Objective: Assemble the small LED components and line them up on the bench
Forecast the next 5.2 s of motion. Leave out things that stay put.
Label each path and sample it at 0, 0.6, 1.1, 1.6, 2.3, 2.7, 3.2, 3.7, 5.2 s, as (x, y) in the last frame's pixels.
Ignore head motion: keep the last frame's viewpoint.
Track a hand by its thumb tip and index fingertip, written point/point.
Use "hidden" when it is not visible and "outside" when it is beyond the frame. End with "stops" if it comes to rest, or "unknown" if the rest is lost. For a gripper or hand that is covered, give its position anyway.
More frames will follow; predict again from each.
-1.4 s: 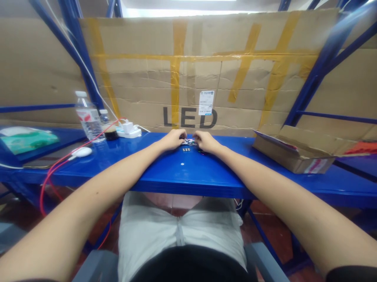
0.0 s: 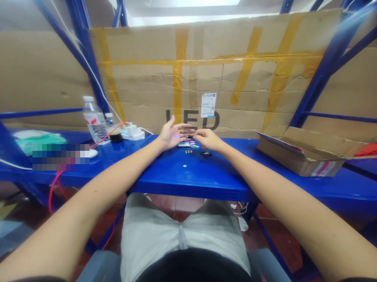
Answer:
left hand: (175, 113)/(193, 127) (174, 112)/(191, 127) (173, 113)/(191, 127) (173, 114)/(191, 127) (174, 114)/(191, 127) (175, 115)/(191, 127) (175, 115)/(192, 127) (174, 115)/(192, 127) (193, 137)/(192, 137)

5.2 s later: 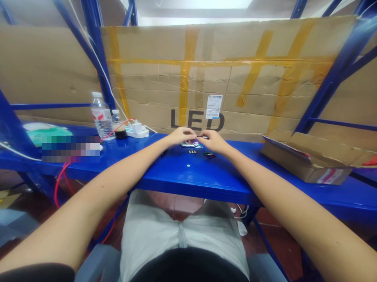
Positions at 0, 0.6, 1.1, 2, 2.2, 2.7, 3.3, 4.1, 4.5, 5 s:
dark green mini LED flashlight: (199, 138) hidden hidden (165, 145) (164, 145) (160, 151) stops
left hand: (198, 137)/(196, 138) (187, 145)/(188, 144) (186, 147)/(184, 147) (160, 155)/(173, 147) (160, 154)/(173, 147) (163, 154)/(175, 145) (171, 157)/(180, 148) (183, 154)/(176, 150) (179, 158)/(180, 152) (191, 145)/(191, 141)
right hand: (197, 138)/(199, 141) (199, 148)/(198, 145) (201, 150)/(200, 151) (202, 148)/(201, 148) (201, 148)/(202, 149) (201, 149)/(201, 149) (201, 148)/(201, 150) (201, 146)/(201, 148) (200, 149)/(197, 149) (192, 143)/(193, 146)

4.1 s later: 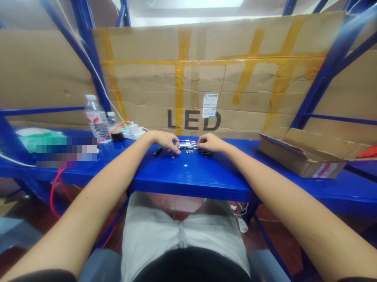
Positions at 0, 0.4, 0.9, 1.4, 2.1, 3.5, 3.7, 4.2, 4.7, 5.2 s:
purple mini LED flashlight body: hidden hidden (190, 138) (196, 139) (194, 141) (196, 139) (197, 139) (197, 138) (197, 138) (197, 144)
left hand: (180, 154)/(173, 151) (176, 158)/(178, 152) (189, 145)/(188, 141) (185, 147)/(188, 149) (184, 151)/(185, 152) (194, 139)/(194, 138) (195, 139)/(196, 138) (196, 139)/(197, 139) (191, 137)/(196, 137) (185, 149)/(191, 151)
right hand: (199, 146)/(198, 147) (197, 148)/(194, 149) (189, 143)/(190, 145) (199, 142)/(200, 144) (198, 146)/(197, 144) (200, 144)/(195, 141) (200, 143)/(194, 141) (199, 142)/(195, 140) (201, 141)/(196, 139) (202, 148)/(196, 147)

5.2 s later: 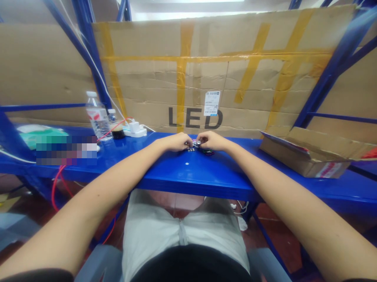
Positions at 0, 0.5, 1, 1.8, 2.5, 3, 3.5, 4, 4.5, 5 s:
left hand: (186, 147)/(192, 150) (187, 150)/(188, 150) (184, 151)/(187, 151) (184, 152)/(185, 151) (190, 144)/(193, 142) (196, 142)/(199, 141) (198, 142)/(199, 141) (190, 151)/(187, 151) (186, 152)/(186, 150) (196, 140)/(197, 137)

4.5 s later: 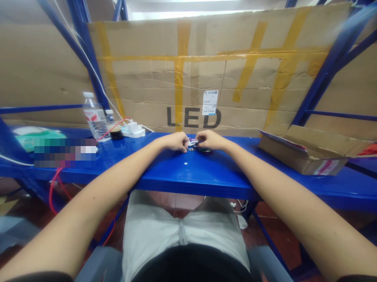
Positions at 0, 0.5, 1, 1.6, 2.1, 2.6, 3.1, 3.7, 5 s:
purple mini LED flashlight body: (196, 141) (197, 139) (197, 139) (191, 133) (169, 121) (172, 125) (173, 126) (187, 131) (192, 135)
small flashlight end cap with metal clip: hidden hidden hidden (178, 148) (177, 149) (177, 150) (180, 146) (194, 129) (196, 134)
left hand: (185, 152)/(185, 150) (194, 139)/(195, 136) (195, 141)/(198, 138) (193, 133)/(191, 132) (170, 114)/(171, 112) (174, 119)/(176, 116) (175, 121)/(177, 118) (191, 131)/(192, 130) (191, 132)/(190, 139)
right hand: (201, 146)/(197, 144) (201, 146)/(197, 144) (199, 145)/(195, 143) (192, 141)/(191, 138) (180, 147)/(174, 150) (177, 151)/(175, 149) (182, 150)/(177, 151) (200, 131)/(195, 129) (196, 136)/(199, 141)

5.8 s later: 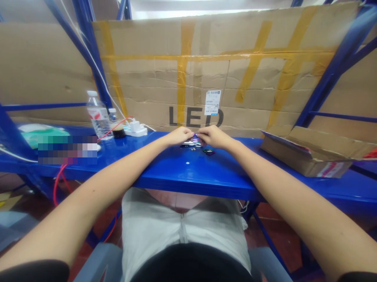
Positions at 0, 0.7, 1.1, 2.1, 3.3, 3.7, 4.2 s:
small purple flashlight tip: hidden hidden hidden hidden (208, 152) (205, 141) (200, 138)
left hand: (196, 134)/(189, 140) (196, 137)/(194, 139) (196, 137)/(196, 139) (200, 137)/(198, 143) (192, 135)/(195, 134) (197, 136)/(197, 135) (198, 136)/(193, 139)
right hand: (198, 136)/(201, 142) (195, 138)/(203, 143) (198, 138)/(203, 140) (198, 139)/(205, 142) (212, 157)/(211, 154) (202, 149)/(206, 144) (197, 133)/(200, 136)

